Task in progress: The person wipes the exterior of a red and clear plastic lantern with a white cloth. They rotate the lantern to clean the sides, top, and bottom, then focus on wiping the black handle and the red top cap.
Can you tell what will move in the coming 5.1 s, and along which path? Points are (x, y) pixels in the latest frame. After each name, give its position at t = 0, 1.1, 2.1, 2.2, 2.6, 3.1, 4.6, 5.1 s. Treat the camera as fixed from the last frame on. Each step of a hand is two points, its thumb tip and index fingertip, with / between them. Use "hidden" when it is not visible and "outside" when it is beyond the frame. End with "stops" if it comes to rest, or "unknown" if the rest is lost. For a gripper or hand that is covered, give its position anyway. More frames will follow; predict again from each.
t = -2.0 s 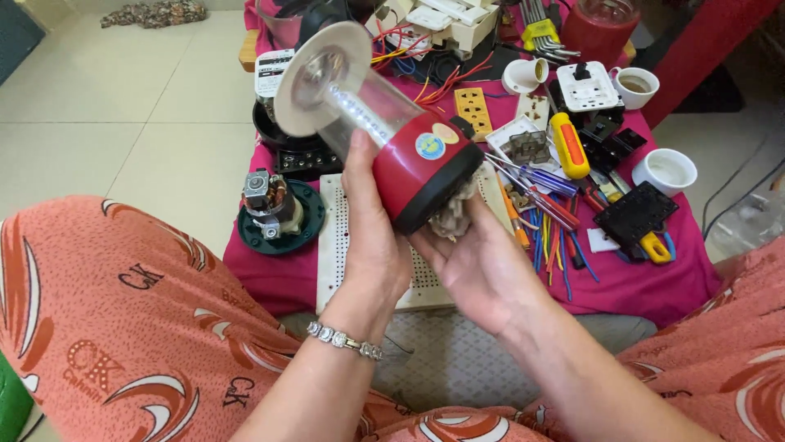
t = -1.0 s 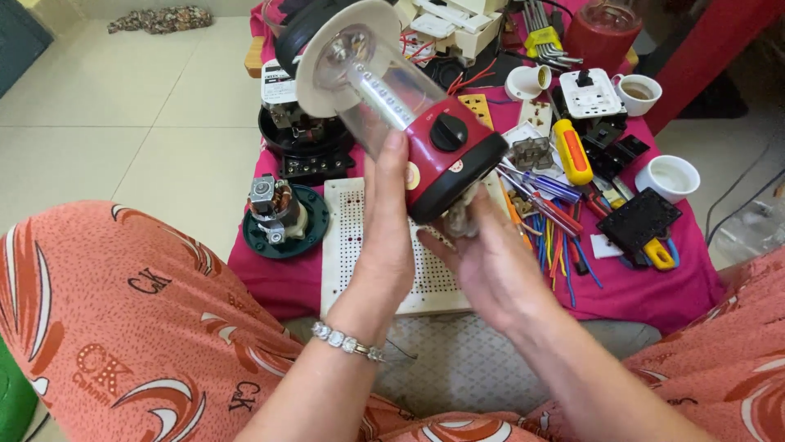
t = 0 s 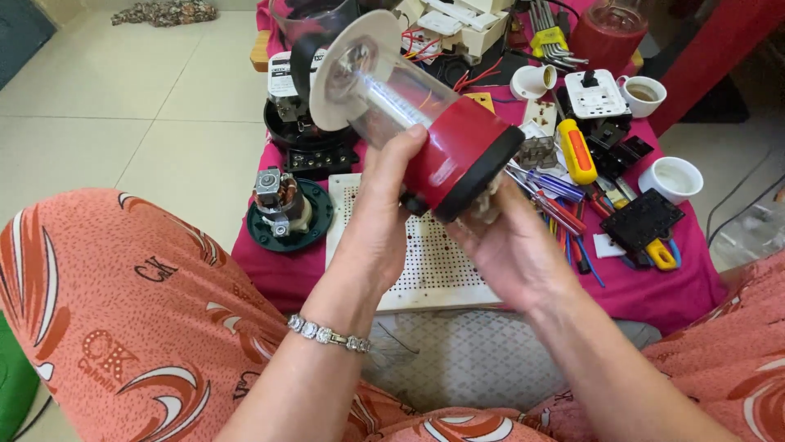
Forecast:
red and clear plastic lantern: (411, 113) (401, 132) (377, 154) (380, 156) (372, 156) (376, 157) (383, 147) (415, 128)
white cloth: (483, 203) (487, 191) (473, 203) (468, 201) (463, 194) (465, 205) (481, 195) (474, 210)
left hand: (408, 138)/(421, 122) (395, 128)/(424, 131) (386, 124)/(359, 161) (378, 124)/(376, 156) (366, 127)/(386, 154) (373, 132)/(381, 161) (394, 126)/(367, 145) (447, 117)/(379, 118)
right hand: (499, 179)/(480, 179) (500, 177)/(485, 166) (468, 185)/(471, 178) (465, 184)/(469, 179) (438, 198)/(451, 176) (461, 199)/(464, 191) (484, 192)/(486, 173) (490, 184)/(470, 172)

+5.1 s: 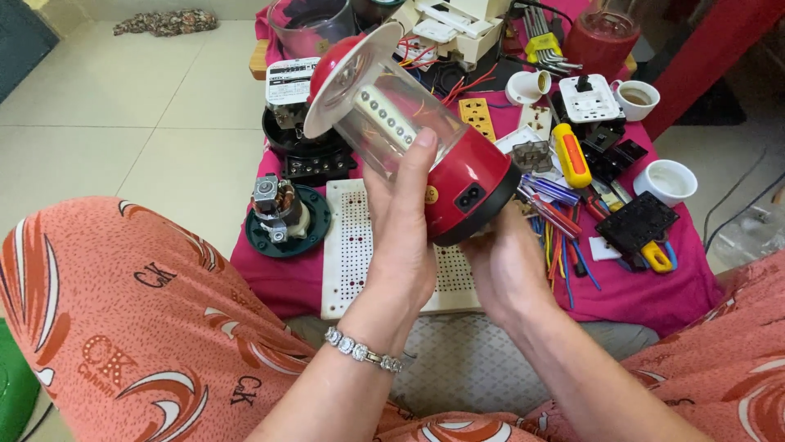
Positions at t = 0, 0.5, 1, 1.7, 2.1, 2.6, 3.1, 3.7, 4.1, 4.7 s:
red and clear plastic lantern: (410, 133) (423, 114) (404, 124) (394, 129) (401, 113) (395, 127) (399, 135) (360, 146) (371, 159) (374, 165)
white cloth: (470, 214) (465, 228) (447, 245) (476, 212) (466, 214) (461, 229) (485, 209) (452, 218) (452, 204) (458, 204)
left hand: (440, 123)/(375, 123) (444, 125)/(405, 116) (410, 106)/(367, 115) (423, 118)/(371, 141) (416, 112)/(395, 115) (411, 117)/(371, 128) (417, 105)/(387, 118) (361, 128)/(347, 149) (352, 127)/(379, 154) (349, 129)/(390, 155)
right hand: (486, 187)/(466, 176) (481, 188)/(461, 187) (457, 209)/(432, 214) (495, 176)/(480, 172) (482, 184)/(456, 184) (478, 182)/(447, 190) (499, 170)/(474, 180) (445, 210)/(450, 203) (447, 211)/(453, 197) (449, 207)/(458, 188)

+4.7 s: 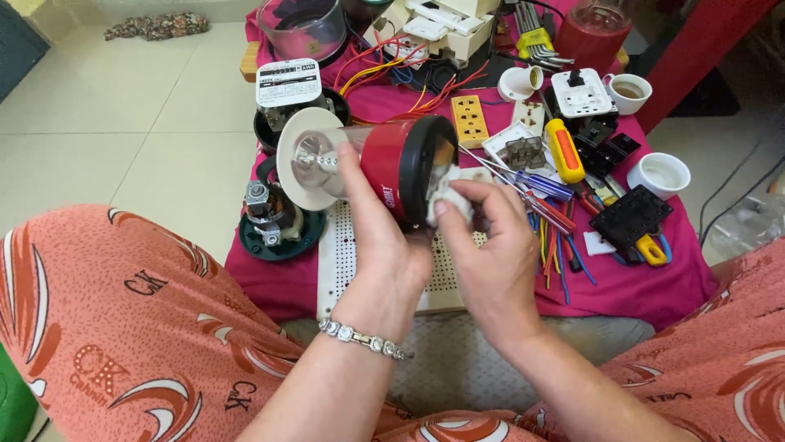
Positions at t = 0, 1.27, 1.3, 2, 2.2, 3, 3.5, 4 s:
red and clear plastic lantern: (365, 165) (370, 156) (367, 155) (396, 169) (391, 165) (373, 126) (392, 128) (390, 125)
white cloth: (450, 203) (468, 199) (461, 204) (509, 169) (484, 195) (457, 217) (488, 181) (470, 199)
left hand: (338, 129)/(382, 154) (360, 129)/(369, 164) (356, 127)/(366, 161) (393, 142)/(387, 171) (380, 137)/(378, 169) (368, 122)/(354, 132) (380, 112)/(392, 124) (402, 121)/(365, 138)
right hand: (441, 206)/(451, 187) (465, 200)/(464, 196) (459, 204)/(457, 201) (512, 168)/(507, 151) (494, 183)/(480, 175) (469, 186)/(442, 187) (491, 171)/(485, 154) (484, 182)/(463, 170)

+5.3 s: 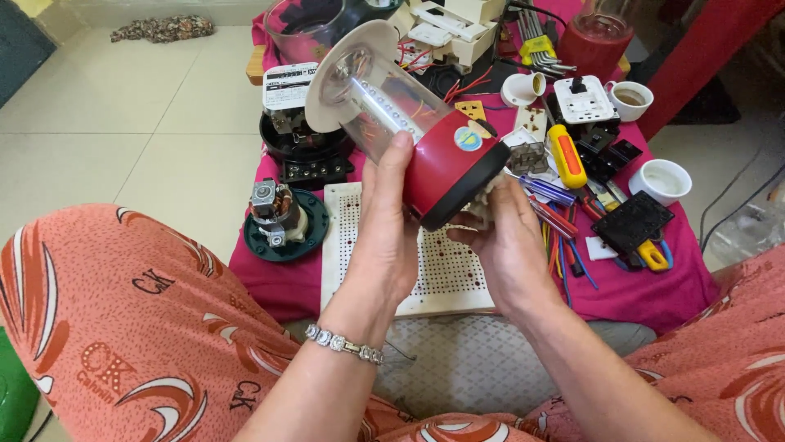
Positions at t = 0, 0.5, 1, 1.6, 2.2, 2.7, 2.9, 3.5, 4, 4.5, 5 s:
red and clear plastic lantern: (400, 122) (374, 117) (385, 163) (401, 188) (412, 189) (423, 193) (423, 193) (427, 196) (430, 187) (435, 187) (418, 188)
white cloth: (481, 206) (424, 247) (528, 182) (510, 201) (514, 203) (519, 175) (519, 159) (446, 121) (432, 112) (446, 103) (486, 135)
left hand: (411, 122)/(388, 119) (379, 117)/(361, 124) (385, 159)/(394, 162) (350, 173)/(420, 200) (454, 222)/(388, 159) (413, 267)/(371, 169) (361, 154)/(350, 106) (439, 218)/(385, 171) (445, 214)/(394, 165) (445, 220)/(391, 164) (430, 217)/(378, 163)
right hand: (498, 176)/(478, 174) (431, 222)/(409, 222) (542, 165)/(527, 176) (517, 167)/(499, 190) (520, 173)/(505, 180) (525, 165)/(526, 156) (534, 151)/(535, 142) (430, 126)/(424, 105) (415, 121)/(416, 109) (439, 106)/(435, 98) (486, 131)/(480, 122)

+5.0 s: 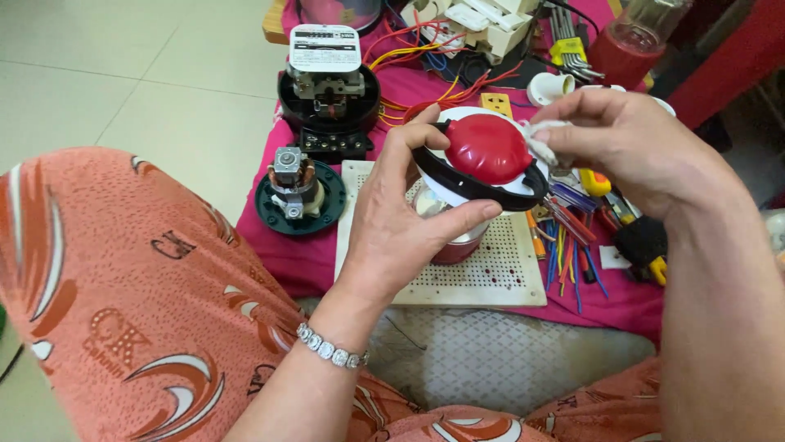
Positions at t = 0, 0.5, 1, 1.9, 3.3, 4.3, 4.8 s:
red and clear plastic lantern: (470, 184) (472, 183) (487, 189) (496, 169) stops
white cloth: (543, 140) (546, 132) (586, 150) (620, 138) (553, 162) (569, 129) (573, 130)
left hand: (490, 218)/(446, 151) (491, 214)/(448, 148) (498, 99)/(471, 136) (461, 87)/(481, 110) (491, 106)/(468, 119) (501, 106)/(475, 118) (494, 109)/(472, 115)
right hand: (546, 136)/(537, 125) (548, 144)/(539, 123) (575, 153)/(570, 129) (603, 138)/(627, 118) (555, 173)/(559, 150) (574, 119)/(568, 112) (590, 122)/(571, 98)

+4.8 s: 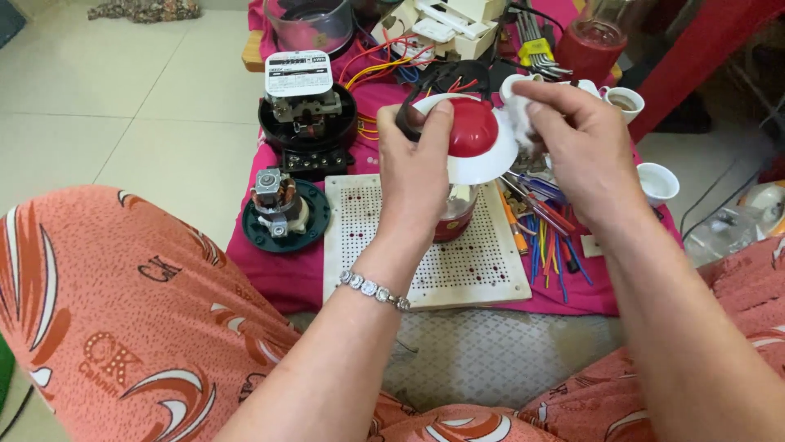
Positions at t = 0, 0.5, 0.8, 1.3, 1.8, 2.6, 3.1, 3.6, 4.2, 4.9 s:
red and clear plastic lantern: (464, 166) (463, 166) (464, 167) (463, 163) (465, 167) (467, 165) (462, 165) (464, 167) (467, 126) (483, 134)
white cloth: (522, 120) (514, 141) (516, 124) (513, 147) (525, 149) (500, 160) (481, 94) (506, 174) (512, 156) (553, 107)
left hand: (440, 110)/(425, 117) (442, 109)/(426, 119) (443, 111)/(429, 121) (438, 107)/(424, 117) (445, 109)/(429, 123) (445, 107)/(432, 122) (444, 115)/(430, 126) (443, 114)/(424, 119) (485, 141)/(467, 111) (468, 115)/(467, 104)
right hand: (536, 111)/(517, 91) (519, 149)/(513, 125) (523, 124)/(514, 102) (516, 161)/(512, 134) (527, 163)/(526, 135) (507, 174)/(506, 145) (495, 94)/(483, 84) (511, 185)/(500, 162) (513, 168)/(511, 147) (552, 107)/(548, 85)

